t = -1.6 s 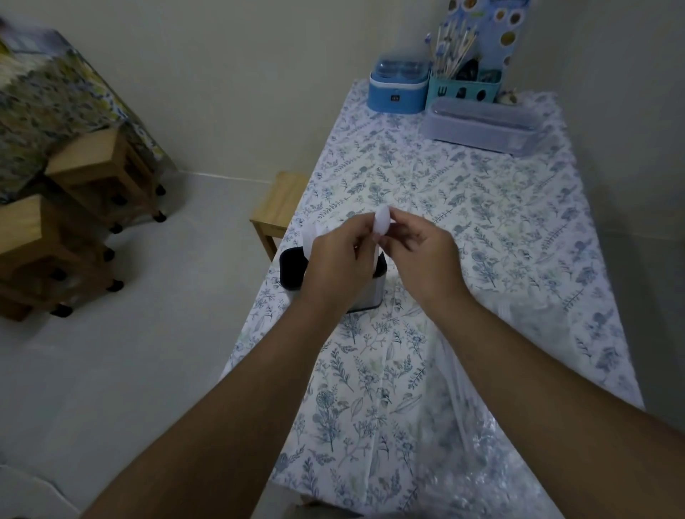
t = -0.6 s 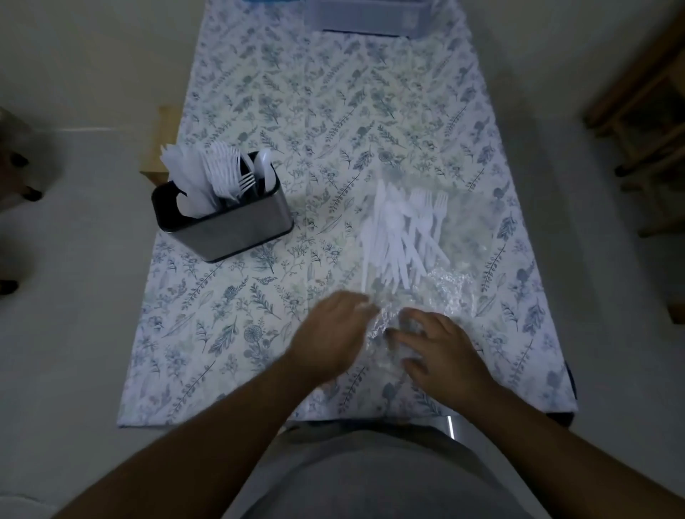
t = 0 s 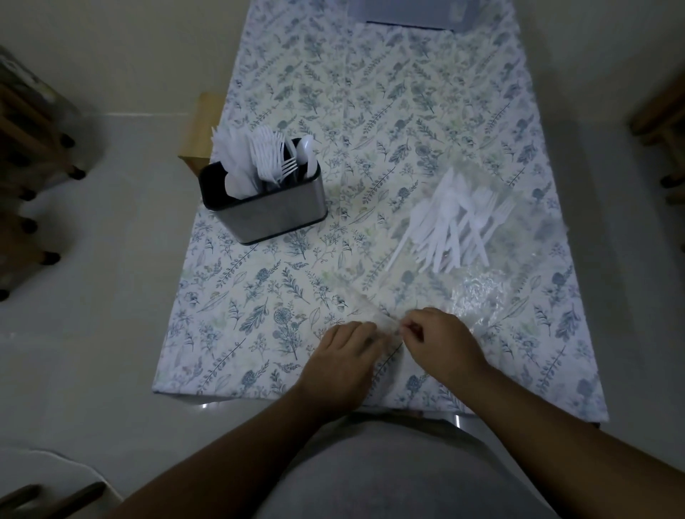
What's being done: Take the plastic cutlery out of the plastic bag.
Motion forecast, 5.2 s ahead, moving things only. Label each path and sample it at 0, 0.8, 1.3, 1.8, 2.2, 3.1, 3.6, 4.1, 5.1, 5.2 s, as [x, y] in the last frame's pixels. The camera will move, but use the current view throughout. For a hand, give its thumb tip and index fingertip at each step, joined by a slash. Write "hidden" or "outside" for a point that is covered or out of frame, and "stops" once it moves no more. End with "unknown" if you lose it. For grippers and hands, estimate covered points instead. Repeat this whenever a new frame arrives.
clear plastic bag: [455, 268] [450, 267] [446, 257] [416, 265] [384, 287] [415, 308] [407, 319] [405, 295] [426, 313] [433, 313]
bunch of mixed white plastic cutlery: [452, 223] [451, 226] [448, 222] [429, 243] [399, 263] [402, 286] [390, 293] [381, 293] [391, 294] [390, 294]
left hand: [365, 369]/[384, 335] [380, 367]/[383, 326] [376, 357]/[384, 315] [346, 294]/[353, 293] [300, 278]/[268, 245] [353, 302]/[352, 286] [323, 312]/[314, 283] [336, 315]/[329, 279] [332, 322]/[320, 284] [332, 320]/[318, 283]
right hand: [402, 329]/[402, 334] [415, 298]/[417, 308] [439, 263]/[440, 272] [355, 334]/[357, 344] [435, 267]/[426, 233] [444, 265]/[431, 249] [434, 286]/[430, 285] [412, 249]/[403, 245] [433, 302]/[430, 295] [430, 290]/[429, 290]

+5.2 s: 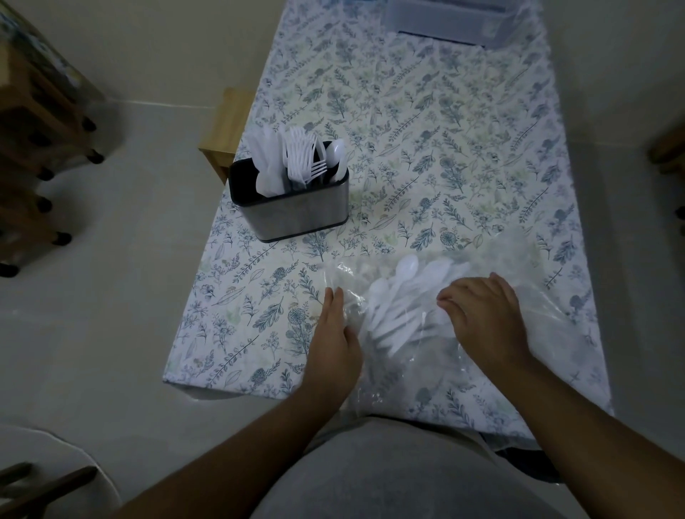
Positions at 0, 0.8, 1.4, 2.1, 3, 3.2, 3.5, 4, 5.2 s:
clear plastic bag: [455, 326] [445, 313] [459, 302] [459, 303] [456, 297] [448, 294] [446, 293] [453, 291] [478, 296]
bunch of mixed white plastic cutlery: [407, 303] [391, 305] [399, 291] [394, 295] [395, 298] [385, 300] [348, 306] [304, 318] [319, 268]
left hand: [347, 325]/[336, 286] [352, 324]/[327, 298] [378, 316]/[381, 316] [386, 325]/[368, 289] [387, 306]/[380, 293] [381, 321]/[368, 303] [338, 328]/[323, 317] [302, 346]/[288, 342] [336, 302]/[327, 298]
right hand: [448, 302]/[446, 303] [436, 292]/[425, 274] [371, 335]/[387, 326] [399, 299]/[396, 308] [407, 291]/[407, 285] [403, 296]/[405, 285] [387, 297]/[406, 263] [376, 317]/[361, 261] [412, 300]/[397, 263]

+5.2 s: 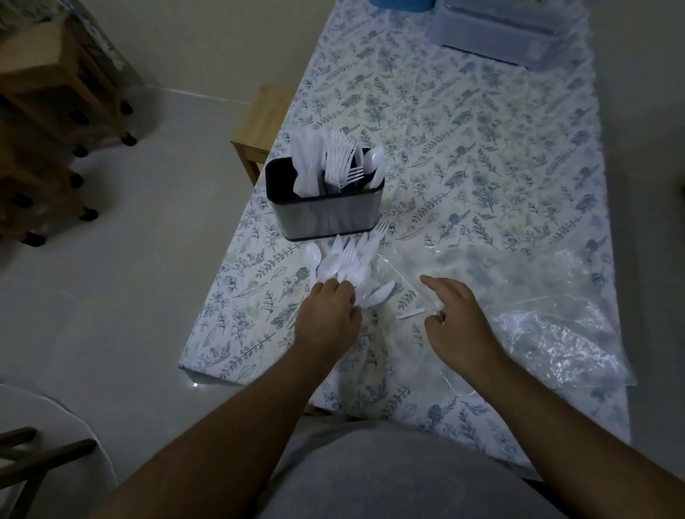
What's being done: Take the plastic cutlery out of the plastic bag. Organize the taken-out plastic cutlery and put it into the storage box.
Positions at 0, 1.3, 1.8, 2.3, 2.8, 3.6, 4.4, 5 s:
clear plastic bag: [503, 319] [477, 333] [502, 304] [485, 312] [497, 286] [494, 280] [508, 267] [505, 276]
bundle of white plastic knives: [420, 310] [420, 310] [463, 311] [455, 302] [448, 295] [436, 295] [370, 329] [406, 310]
left hand: [356, 308]/[348, 303] [367, 295]/[374, 303] [381, 303]/[389, 314] [385, 311]/[390, 333] [410, 317]/[405, 302] [402, 320]/[399, 313] [362, 380]/[352, 394] [394, 352]/[411, 360]
right hand: [434, 315]/[422, 276] [486, 329]/[477, 312] [487, 277]/[473, 268] [485, 285]/[476, 271] [443, 319]/[431, 292] [455, 312]/[436, 290] [448, 320]/[441, 301] [389, 308]/[380, 315]

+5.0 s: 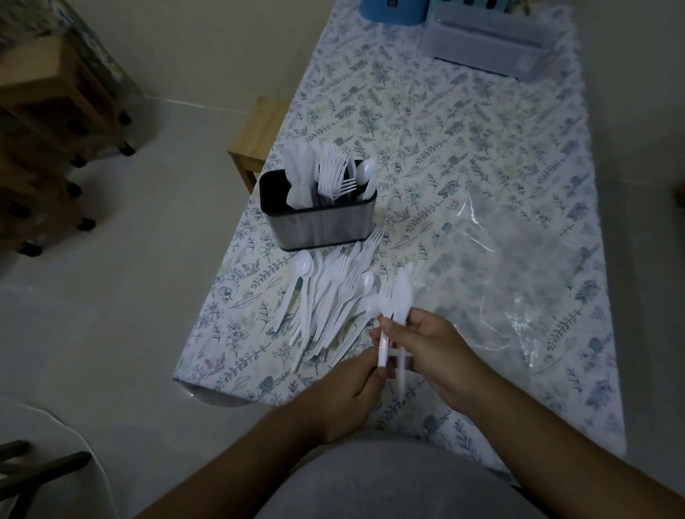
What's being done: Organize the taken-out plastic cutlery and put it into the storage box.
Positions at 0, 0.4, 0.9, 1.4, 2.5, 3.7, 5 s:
bundle of white plastic knives: [399, 321] [424, 309] [412, 309] [400, 312] [411, 294] [400, 318] [400, 317]
left hand: [388, 363]/[405, 371] [362, 338]/[372, 354] [313, 301]/[308, 299] [324, 302]/[311, 311] [342, 306]/[353, 312] [326, 302]/[313, 297] [330, 324]/[316, 321]
right hand: [383, 319]/[374, 326] [416, 305]/[400, 304] [394, 305]/[380, 314] [384, 307]/[370, 317] [392, 279]/[390, 277] [376, 327]/[374, 324] [378, 324]/[374, 321]

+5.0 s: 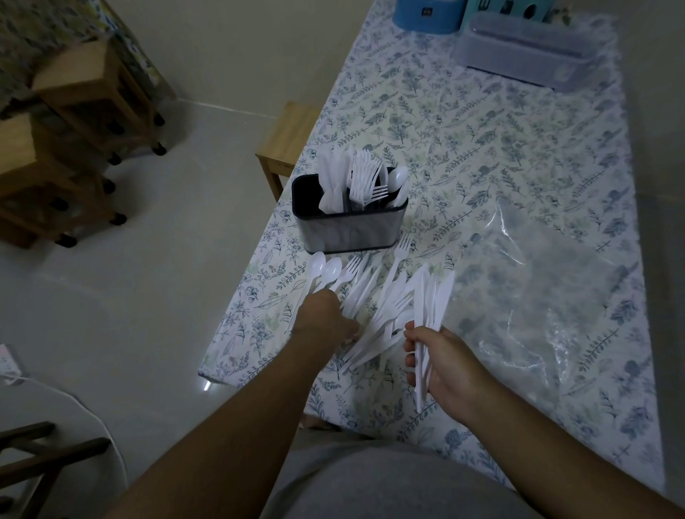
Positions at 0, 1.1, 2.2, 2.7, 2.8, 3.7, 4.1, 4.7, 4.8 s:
bundle of white plastic knives: [426, 326] [426, 298] [440, 320] [457, 323] stops
left hand: [354, 329]/[340, 326] [399, 333]/[404, 339] [411, 337]/[414, 350] [362, 320]/[360, 315] [353, 310]/[348, 302] [388, 324]/[381, 329] [403, 330]/[399, 334] [368, 340]/[361, 339] [368, 335]/[360, 336]
right hand: [404, 332]/[399, 329] [399, 281]/[397, 298] [409, 317]/[408, 330] [430, 308]/[423, 327] [431, 306]/[425, 325] [429, 308]/[427, 322] [423, 315]/[426, 321] stops

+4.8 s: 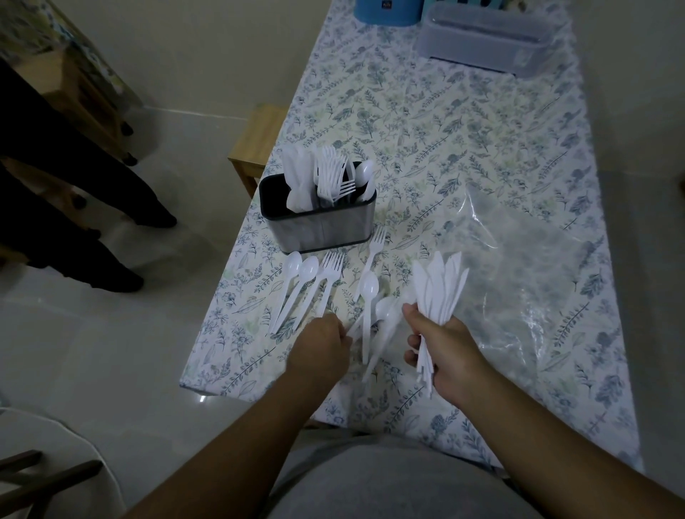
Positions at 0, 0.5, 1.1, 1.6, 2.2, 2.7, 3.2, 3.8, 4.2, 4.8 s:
bundle of white plastic knives: [433, 316] [431, 314] [453, 321] [412, 322] [449, 302] [405, 257] [375, 258] [289, 209] [246, 116] [269, 177]
left hand: [349, 330]/[341, 332] [387, 332]/[389, 329] [376, 356]/[388, 327] [333, 333]/[312, 293] [348, 309]/[337, 291] [361, 264]/[383, 261] [379, 277]/[390, 266] [289, 230]/[290, 195] [244, 148]/[248, 117] [258, 196]/[258, 164]
right hand: [403, 308]/[405, 312] [397, 308]/[399, 316] [430, 309]/[430, 319] [388, 310]/[389, 328] [422, 283]/[422, 301] [374, 256]/[377, 266] [392, 249]/[365, 283] [295, 208]/[284, 212] [254, 128]/[249, 131] [274, 180]/[288, 175]

